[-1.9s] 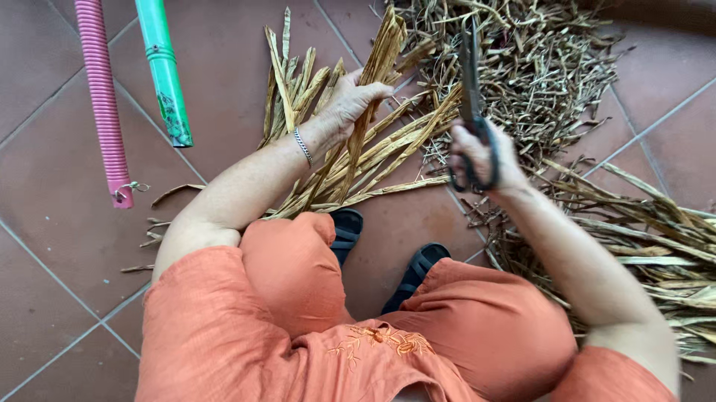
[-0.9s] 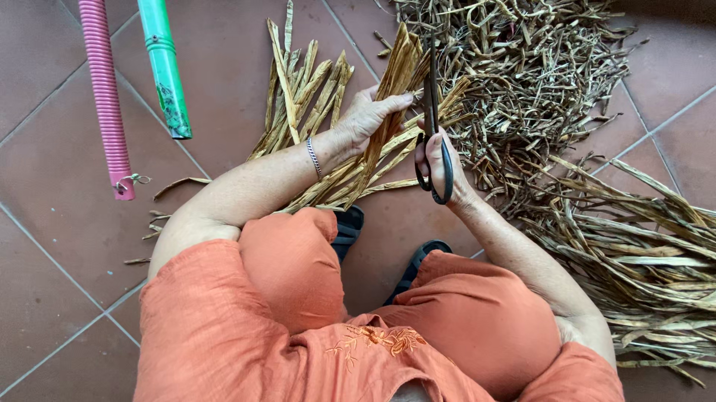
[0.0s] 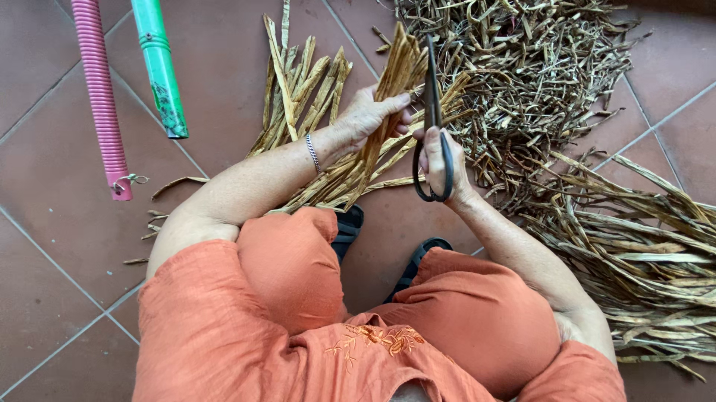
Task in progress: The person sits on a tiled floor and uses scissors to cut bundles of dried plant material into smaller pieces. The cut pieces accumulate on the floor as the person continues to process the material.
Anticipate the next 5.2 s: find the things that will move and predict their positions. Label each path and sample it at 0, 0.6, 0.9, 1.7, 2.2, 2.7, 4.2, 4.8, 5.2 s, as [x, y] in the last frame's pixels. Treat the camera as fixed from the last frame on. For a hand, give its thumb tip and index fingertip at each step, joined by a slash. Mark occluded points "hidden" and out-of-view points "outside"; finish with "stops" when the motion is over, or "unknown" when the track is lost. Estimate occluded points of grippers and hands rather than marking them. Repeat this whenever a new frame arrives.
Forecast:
black-handled metal scissors: [433, 123] [475, 136] [466, 143] [458, 103] [442, 119] [436, 118] [468, 133] [466, 131] [439, 140]
bundle of dried plant stalks: [381, 114] [376, 112] [374, 98] [369, 112] [376, 98] [378, 99] [363, 113] [372, 108] [384, 112]
left hand: [406, 97]/[405, 98] [400, 114]/[392, 107] [395, 97]/[390, 90] [390, 109]/[391, 103] [406, 77]/[403, 77] [401, 80]/[400, 89] [379, 121]/[367, 107] [399, 95]/[388, 81] [409, 97]/[405, 90]
right hand: [436, 127]/[419, 136] [464, 141]/[459, 140] [464, 148]/[448, 154] [452, 116]/[445, 104] [446, 129]/[426, 122] [437, 132]/[428, 116] [475, 130]/[451, 137] [473, 128]/[449, 134] [445, 142]/[425, 147]

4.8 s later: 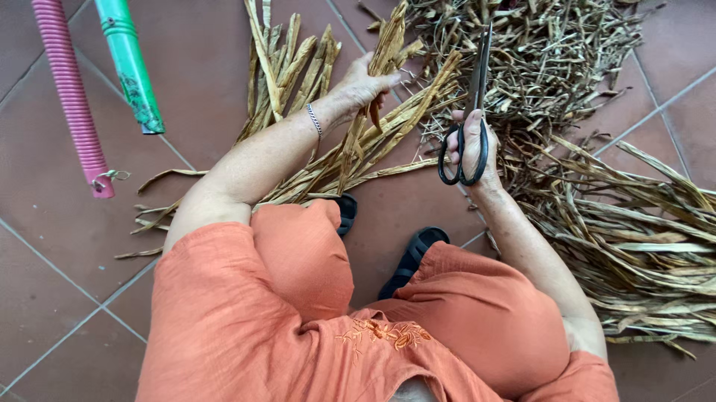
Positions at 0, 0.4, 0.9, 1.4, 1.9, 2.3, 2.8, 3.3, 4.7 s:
black-handled metal scissors: [472, 114] [443, 124] [442, 116] [442, 115] [509, 116] [502, 129] [489, 123] [472, 122] [459, 110]
bundle of dried plant stalks: [373, 89] [385, 95] [386, 99] [388, 99] [401, 98] [411, 97] [413, 90] [387, 80] [388, 96]
left hand: [400, 76]/[389, 60] [411, 78]/[407, 69] [415, 82]/[409, 76] [415, 84]/[411, 78] [427, 100]/[419, 82] [434, 100]/[430, 82] [436, 100]/[424, 66] [412, 70]/[409, 59] [415, 87]/[413, 76]
right hand: [479, 111]/[453, 117] [450, 126]/[428, 131] [445, 124]/[426, 126] [443, 123]/[426, 128] [523, 113]/[489, 116] [510, 131]/[481, 133] [495, 127]/[469, 131] [473, 128]/[455, 126] [461, 116]/[440, 122]

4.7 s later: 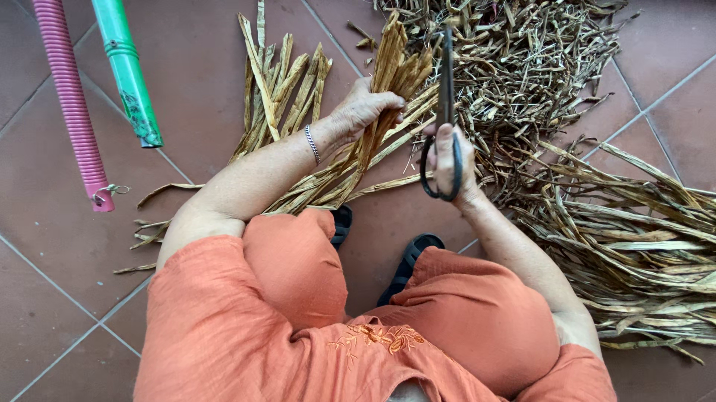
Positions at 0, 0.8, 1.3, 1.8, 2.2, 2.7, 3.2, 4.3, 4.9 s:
black-handled metal scissors: [445, 121] [480, 137] [431, 120] [435, 118] [482, 116] [487, 137] [427, 118] [495, 118] [505, 140]
bundle of dried plant stalks: [378, 109] [393, 106] [374, 102] [382, 106] [381, 105] [400, 113] [369, 98] [374, 109] [411, 117]
left hand: [403, 100]/[401, 91] [409, 110]/[408, 103] [402, 83]/[396, 84] [409, 89]/[407, 87] [406, 110]/[401, 96] [409, 123]/[409, 112] [395, 80]/[394, 75] [407, 109]/[403, 95] [423, 122]/[423, 107]
right hand: [447, 126]/[428, 133] [481, 139]/[461, 144] [432, 131]/[425, 118] [432, 128]/[420, 128] [487, 112]/[462, 116] [490, 135]/[469, 137] [428, 127]/[414, 122] [508, 108]/[478, 115] [513, 138]/[485, 142]

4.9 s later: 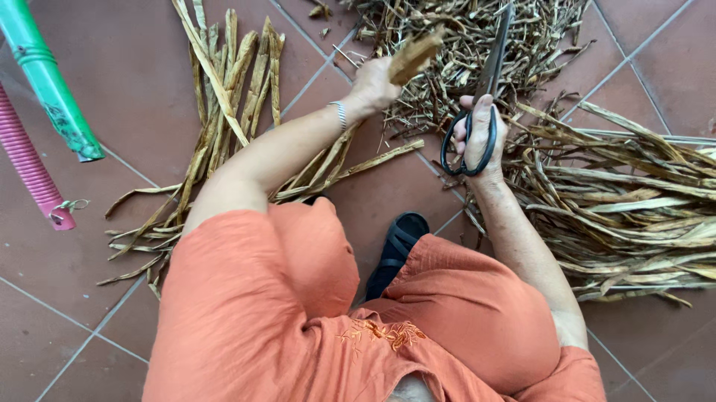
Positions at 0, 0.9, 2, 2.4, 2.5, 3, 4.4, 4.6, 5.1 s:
black-handled metal scissors: [482, 100] [399, 69] [413, 119] [419, 114] [431, 102] outside [361, 50] [361, 50] [364, 60]
bundle of dried plant stalks: [385, 83] [327, 57] [280, 78] [265, 85] [264, 83] [302, 44] [293, 50] [296, 49] [306, 53]
single long dried stalk: [364, 166] [364, 166] [351, 168] [351, 151] [353, 143] [330, 67] hidden hidden hidden
left hand: [397, 87]/[397, 71] [355, 29]/[354, 25] unknown
right hand: [490, 98]/[463, 104] [394, 82]/[386, 63] [418, 128]/[415, 111] [426, 124]/[424, 109] [431, 118]/[434, 97] outside [354, 61]/[346, 55] [358, 64]/[346, 59] [353, 70]/[353, 68]

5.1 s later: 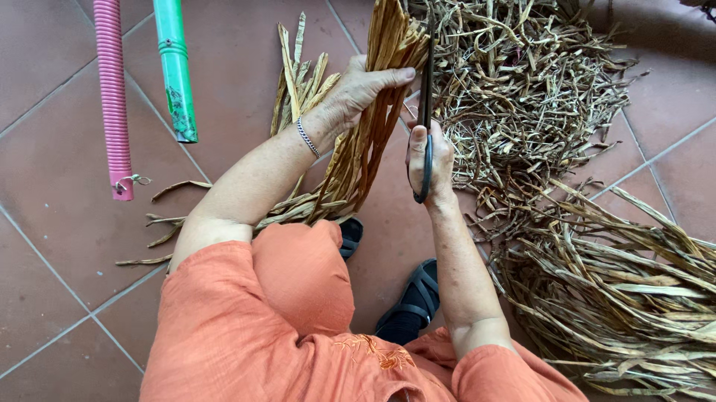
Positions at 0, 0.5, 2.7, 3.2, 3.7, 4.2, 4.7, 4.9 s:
black-handled metal scissors: [425, 121] [457, 115] hidden [477, 151] stops
bundle of dried plant stalks: [376, 105] [374, 105] [446, 60] [435, 65] [430, 71] [449, 79] [469, 104] [453, 93]
right hand: [418, 127]/[412, 125] [440, 121]/[454, 121] [422, 72]/[421, 62] [430, 87]/[436, 80] [446, 78]/[445, 71] [470, 69]/[483, 65] [504, 107]/[496, 83] [475, 278]/[462, 256]

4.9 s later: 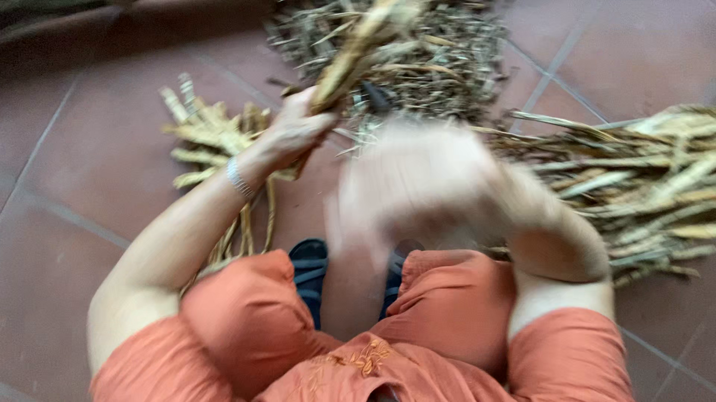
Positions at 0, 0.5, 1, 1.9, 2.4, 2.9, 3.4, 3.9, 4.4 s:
black-handled metal scissors: [383, 105] [383, 105] [383, 105] [393, 116] [400, 99] [380, 76] [407, 55] [375, 74] [395, 65]
bundle of dried plant stalks: [336, 80] [316, 88] [321, 86] [293, 84] [272, 59] [241, 55] [241, 54] [235, 56] [241, 59]
left hand: [338, 115]/[342, 104] [320, 131]/[319, 123] [324, 133]/[322, 125] [309, 86]/[312, 87] [293, 72]/[290, 64] [263, 74]/[263, 66] [251, 61]/[266, 66] [236, 65]/[263, 76] [245, 63]/[269, 81]

